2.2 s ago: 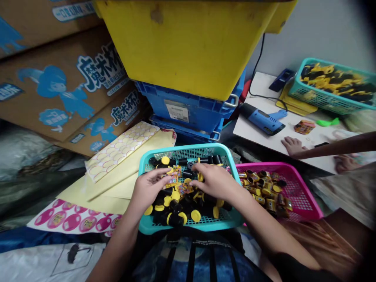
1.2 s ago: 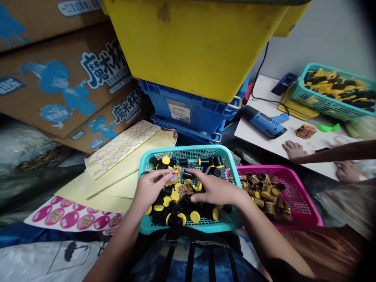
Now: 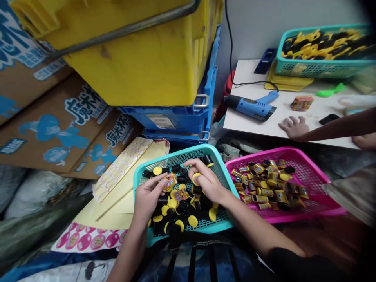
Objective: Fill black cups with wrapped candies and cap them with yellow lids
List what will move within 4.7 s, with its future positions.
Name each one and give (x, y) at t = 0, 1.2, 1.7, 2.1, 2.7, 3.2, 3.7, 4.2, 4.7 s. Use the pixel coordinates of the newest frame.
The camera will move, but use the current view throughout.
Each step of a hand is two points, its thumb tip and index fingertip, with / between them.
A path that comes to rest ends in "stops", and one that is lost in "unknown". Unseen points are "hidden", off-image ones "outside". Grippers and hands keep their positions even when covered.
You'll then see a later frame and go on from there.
orange printed wrapper sleeve: (170, 183) (178, 182) (173, 190) (175, 201) hidden hidden hidden hidden hidden
black cup with yellow lid: (196, 179) (184, 180) (182, 187) (184, 201) hidden hidden hidden hidden hidden
orange printed wrapper sleeve: hidden hidden hidden hidden (179, 189) (164, 179) (152, 172) (157, 177) (164, 178)
black cup with yellow lid: hidden hidden hidden hidden hidden hidden hidden (172, 166) (172, 175)
left hand: (168, 180)/(167, 174) (177, 183)/(176, 176) (184, 192)/(181, 182) (182, 202)/(177, 183) (175, 190)/(175, 194) (164, 184)/(163, 186) (149, 171)/(149, 168) (152, 178)/(156, 175) (161, 176)/(164, 170)
right hand: (195, 177)/(184, 168) (182, 188)/(183, 175) (185, 185)/(177, 182) (191, 215)/(187, 190) (194, 179)/(193, 175) (165, 180)/(169, 183) (179, 180)/(176, 179) (172, 168)/(174, 162) (175, 178)/(176, 171)

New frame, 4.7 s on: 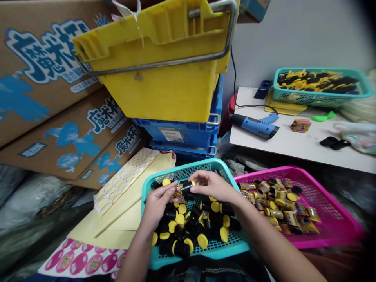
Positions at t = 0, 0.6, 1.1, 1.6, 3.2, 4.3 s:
orange printed wrapper sleeve: (177, 190) (179, 190) (183, 193) (198, 192) hidden hidden
black cup with yellow lid: (187, 187) (188, 188) (190, 191) (206, 191) hidden hidden
orange printed wrapper sleeve: hidden hidden hidden hidden (143, 205) (172, 193)
left hand: (176, 188)/(177, 182) (189, 194)/(185, 183) (193, 196)/(188, 185) (191, 196)/(184, 178) (128, 199)/(139, 202) (169, 192)/(171, 189)
right hand: (191, 191)/(190, 184) (190, 183)/(184, 182) (193, 183)/(185, 186) (209, 202)/(205, 181) unknown

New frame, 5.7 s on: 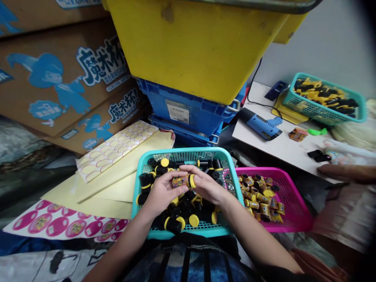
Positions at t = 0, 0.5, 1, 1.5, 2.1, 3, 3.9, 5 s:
orange printed wrapper sleeve: hidden hidden (173, 175) (174, 175) (177, 164) (174, 169) (179, 174) hidden
black cup with yellow lid: hidden hidden hidden hidden hidden (193, 161) (187, 173) hidden
left hand: (188, 188)/(185, 176) (190, 188)/(190, 179) (168, 165)/(170, 162) (164, 168)/(166, 169) (176, 169)/(171, 155) (168, 169)/(167, 166) (187, 179)/(183, 167) (170, 174)/(169, 169)
right hand: (193, 179)/(181, 170) (192, 179)/(180, 171) (239, 177)/(243, 169) (177, 173)/(181, 179) (181, 164)/(184, 173) (197, 163)/(195, 157) (192, 173)/(188, 167) (258, 187)/(263, 175)

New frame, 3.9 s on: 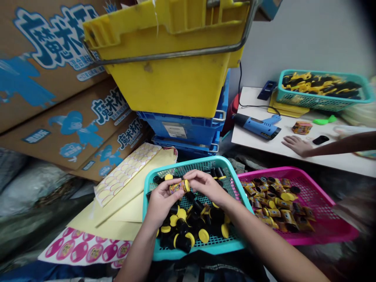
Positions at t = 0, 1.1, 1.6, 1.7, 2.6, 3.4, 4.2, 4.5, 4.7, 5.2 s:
orange printed wrapper sleeve: hidden hidden (172, 191) (174, 189) (152, 182) (171, 185) (168, 190) (169, 192) (172, 190) hidden
left hand: (184, 191)/(181, 181) (171, 189)/(170, 185) (168, 191)/(165, 187) (172, 190)/(166, 181) (148, 181)/(148, 180) (169, 186)/(169, 180) (177, 191)/(173, 183) (181, 197)/(176, 186) (181, 192)/(178, 183) (166, 184)/(168, 180)
right hand: (187, 185)/(185, 179) (260, 191)/(265, 178) (181, 175)/(174, 185) (178, 183)/(175, 185) (169, 181)/(164, 179) (178, 188)/(175, 179) (178, 183)/(172, 181) (182, 186)/(174, 183) (180, 186)/(175, 182) (266, 184)/(270, 175)

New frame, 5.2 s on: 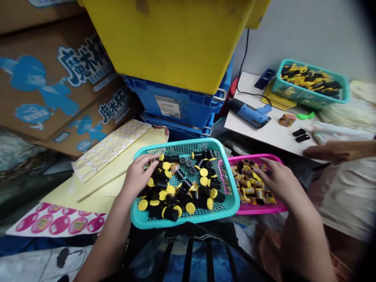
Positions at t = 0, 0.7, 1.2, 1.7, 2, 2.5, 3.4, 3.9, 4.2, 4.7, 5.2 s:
orange printed wrapper sleeve: hidden hidden hidden (170, 160) (174, 159) (160, 156) (160, 160) (163, 159) (166, 162) (170, 167) hidden
black cup with yellow lid: hidden hidden hidden hidden hidden hidden (174, 156) (172, 157) (176, 160) (179, 164) hidden
left hand: (158, 161)/(160, 157) (161, 166)/(163, 163) (162, 166)/(165, 163) (173, 164)/(168, 156) (171, 162)/(168, 155) (161, 158)/(156, 151) (159, 159)/(160, 155) (170, 162)/(165, 154) (175, 164)/(171, 156) (180, 170)/(174, 161) (163, 160)/(164, 155)
right hand: (252, 165)/(256, 158) (174, 169)/(170, 163) (177, 167)/(177, 170) (168, 167)/(164, 155) (169, 168)/(166, 149) (170, 149)/(166, 147) (178, 153)/(175, 151) (173, 160)/(173, 153) (179, 153)/(168, 154) (181, 155)/(172, 158) (254, 171)/(257, 163)

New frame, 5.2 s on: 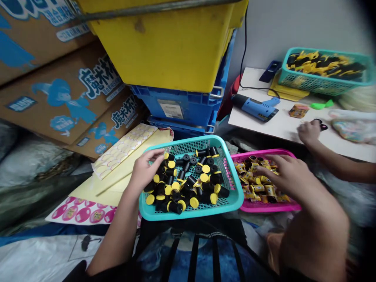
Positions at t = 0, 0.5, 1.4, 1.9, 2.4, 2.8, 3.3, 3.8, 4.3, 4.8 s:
black cup with yellow lid: hidden hidden (213, 158) (221, 161) (218, 162) (216, 164) (210, 159) (209, 150) (207, 153) (203, 159)
orange printed wrapper sleeve: hidden hidden hidden (199, 180) (196, 170) (193, 166) (193, 160) (188, 162) stops
left hand: (164, 156)/(166, 151) (160, 162)/(163, 159) (198, 181)/(201, 183) (194, 175)/(195, 174) (199, 170)/(199, 168) (194, 162)/(189, 163) (196, 163)/(187, 153) (185, 158)/(184, 155) (185, 154)/(184, 154) (186, 153)/(187, 153)
right hand: (255, 164)/(259, 156) (191, 183)/(189, 182) (216, 160)/(215, 154) (226, 159)/(220, 155) (207, 163)/(205, 171) (205, 161)/(206, 171) (198, 158)/(203, 167) (213, 152)/(208, 146) (211, 154)/(208, 148) (207, 158)/(203, 154)

